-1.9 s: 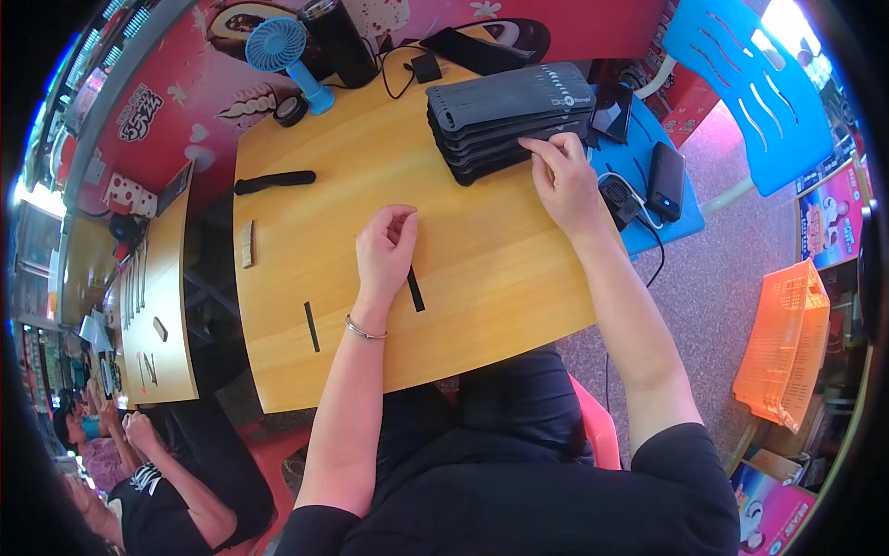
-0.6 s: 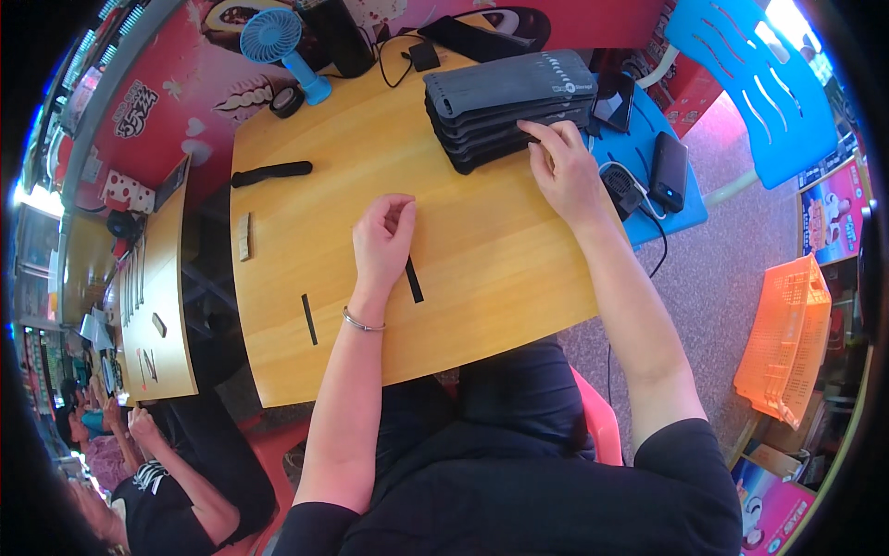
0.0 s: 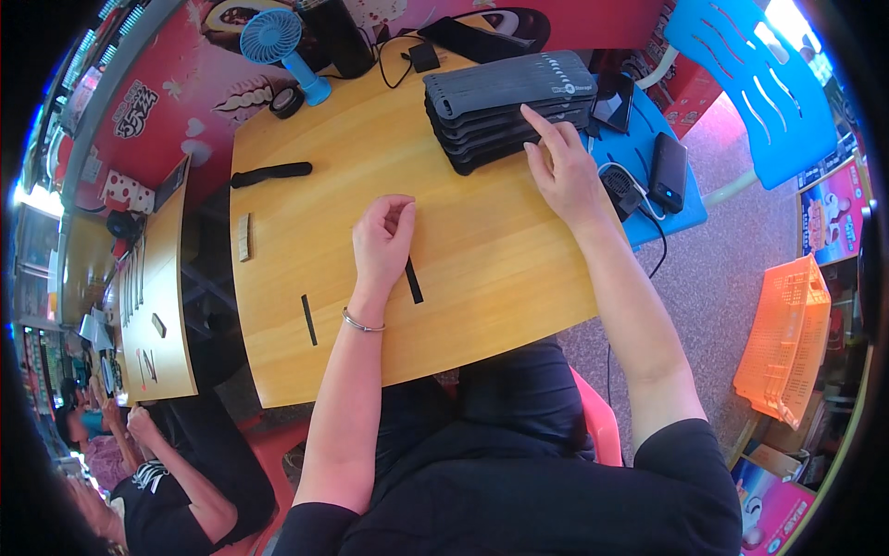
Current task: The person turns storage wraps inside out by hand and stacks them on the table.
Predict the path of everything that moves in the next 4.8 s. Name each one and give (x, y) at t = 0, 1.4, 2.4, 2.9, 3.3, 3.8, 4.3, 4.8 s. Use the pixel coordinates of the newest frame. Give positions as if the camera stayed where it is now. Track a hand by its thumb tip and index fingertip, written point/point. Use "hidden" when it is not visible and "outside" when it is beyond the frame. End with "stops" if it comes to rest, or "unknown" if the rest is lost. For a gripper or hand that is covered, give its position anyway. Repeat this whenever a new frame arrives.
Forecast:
right hand: (532, 146)/(529, 104) (535, 146)/(526, 112) (529, 149)/(517, 124) (529, 150)/(514, 122) (526, 154)/(515, 133) stops

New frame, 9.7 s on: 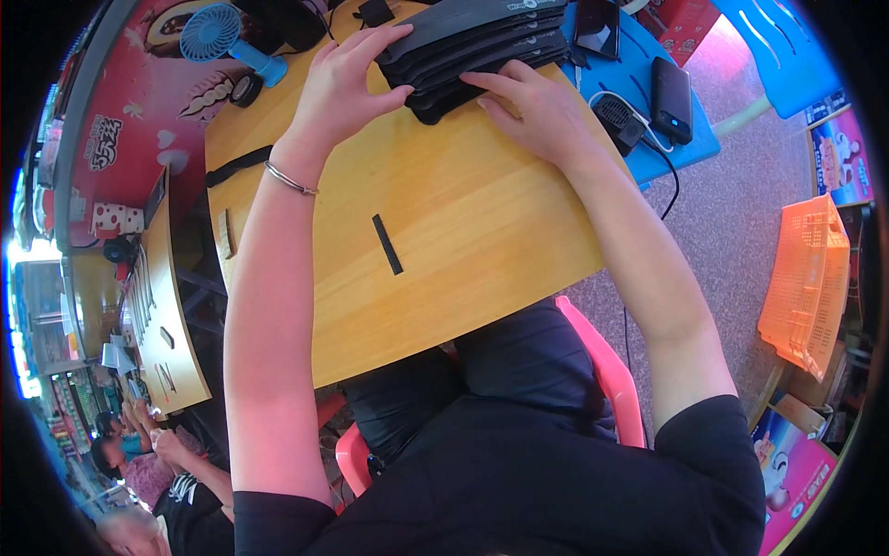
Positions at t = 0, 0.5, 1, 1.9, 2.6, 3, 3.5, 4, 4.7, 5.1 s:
stack of black storage wraps: (471, 31) (471, 31) (479, 27) (470, 23) (463, 12) outside (325, 15) (246, 209) (320, 248) (356, 272)
left hand: (405, 82)/(414, 25) (405, 86)/(414, 26) (429, 99)/(414, 29) (435, 91)/(417, 36) (447, 84)/(405, 30) (421, 71)/(390, 16) (274, 101)/(254, 42) (204, 277)/(193, 224) (293, 320)/(271, 270) (337, 335)/(312, 293)
right hand: (492, 98)/(473, 75) (492, 99)/(476, 77) (556, 40)/(579, 31) outside outside outside outside (299, 119)/(319, 137) (374, 197)/(407, 153) (414, 223)/(434, 168)

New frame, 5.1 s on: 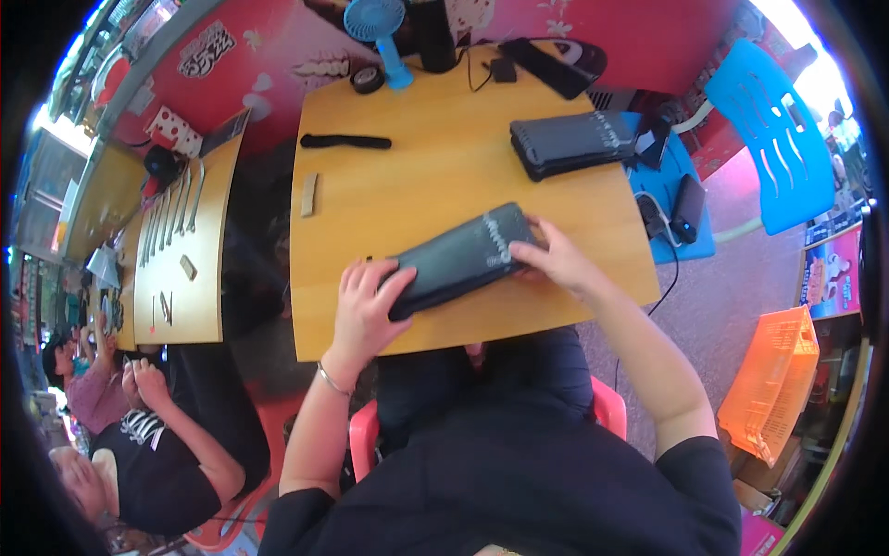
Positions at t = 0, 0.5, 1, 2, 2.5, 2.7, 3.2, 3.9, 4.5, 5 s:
stack of black storage wraps: (458, 260) (442, 231) (443, 233) (439, 234) (436, 233) (434, 233) (436, 236) stops
left hand: (409, 309)/(414, 265) (396, 274)/(392, 229) (408, 292)/(390, 230) (411, 293)/(393, 232) (403, 289)/(391, 231) (396, 280)/(391, 230) (395, 273)/(392, 229) (401, 284)/(391, 231) unknown
right hand: (514, 239)/(525, 207) (515, 224)/(520, 187) (519, 227)/(518, 192) (470, 261)/(462, 244) (467, 256)/(462, 246) (465, 255)/(459, 246) (467, 258)/(463, 251) (473, 265)/(458, 260) (469, 270)/(460, 263) unknown

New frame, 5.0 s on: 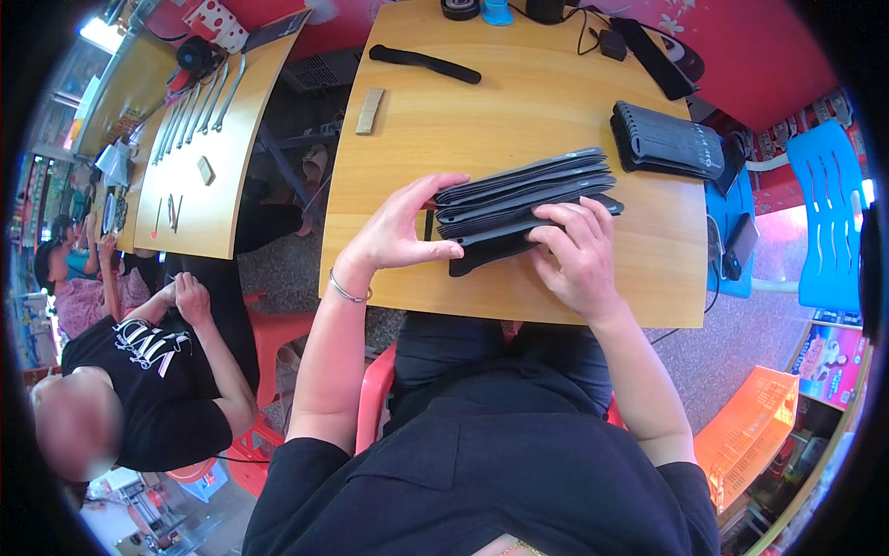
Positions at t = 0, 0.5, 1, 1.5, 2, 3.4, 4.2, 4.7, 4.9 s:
left hand: (471, 255)/(466, 174) (468, 240)/(463, 173) (469, 253)/(464, 173) (465, 239)/(464, 175) (465, 236)/(466, 176) (460, 229)/(469, 190) (533, 217)/(539, 170) (628, 139)/(635, 127) (638, 132)/(638, 126)

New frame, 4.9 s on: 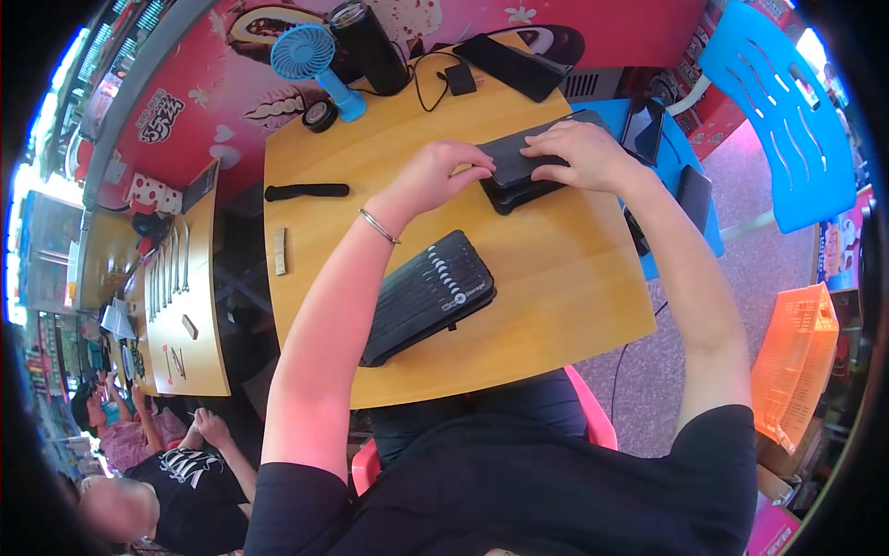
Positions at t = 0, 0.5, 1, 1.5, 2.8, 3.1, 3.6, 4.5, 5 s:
single black storage wrap: (535, 152) (538, 138) (538, 98) (648, 143) (417, 377) (419, 371) (427, 395) (467, 431) (446, 419)
left hand: (494, 175)/(495, 166) (503, 193)/(497, 167) (520, 221)/(527, 181) (614, 257)/(586, 163) (429, 403)/(434, 396) (405, 363)/(416, 348) (361, 369)/(374, 350) (468, 439)/(470, 432) (447, 430)/(454, 411)
right hand: (541, 173)/(534, 149) (544, 149)/(540, 140) (573, 98)/(563, 89) (699, 193)/(694, 162) (441, 386)/(426, 379) (441, 395)/(434, 362) (509, 464)/(506, 404) (485, 430)/(466, 411) (469, 430)/(450, 418)

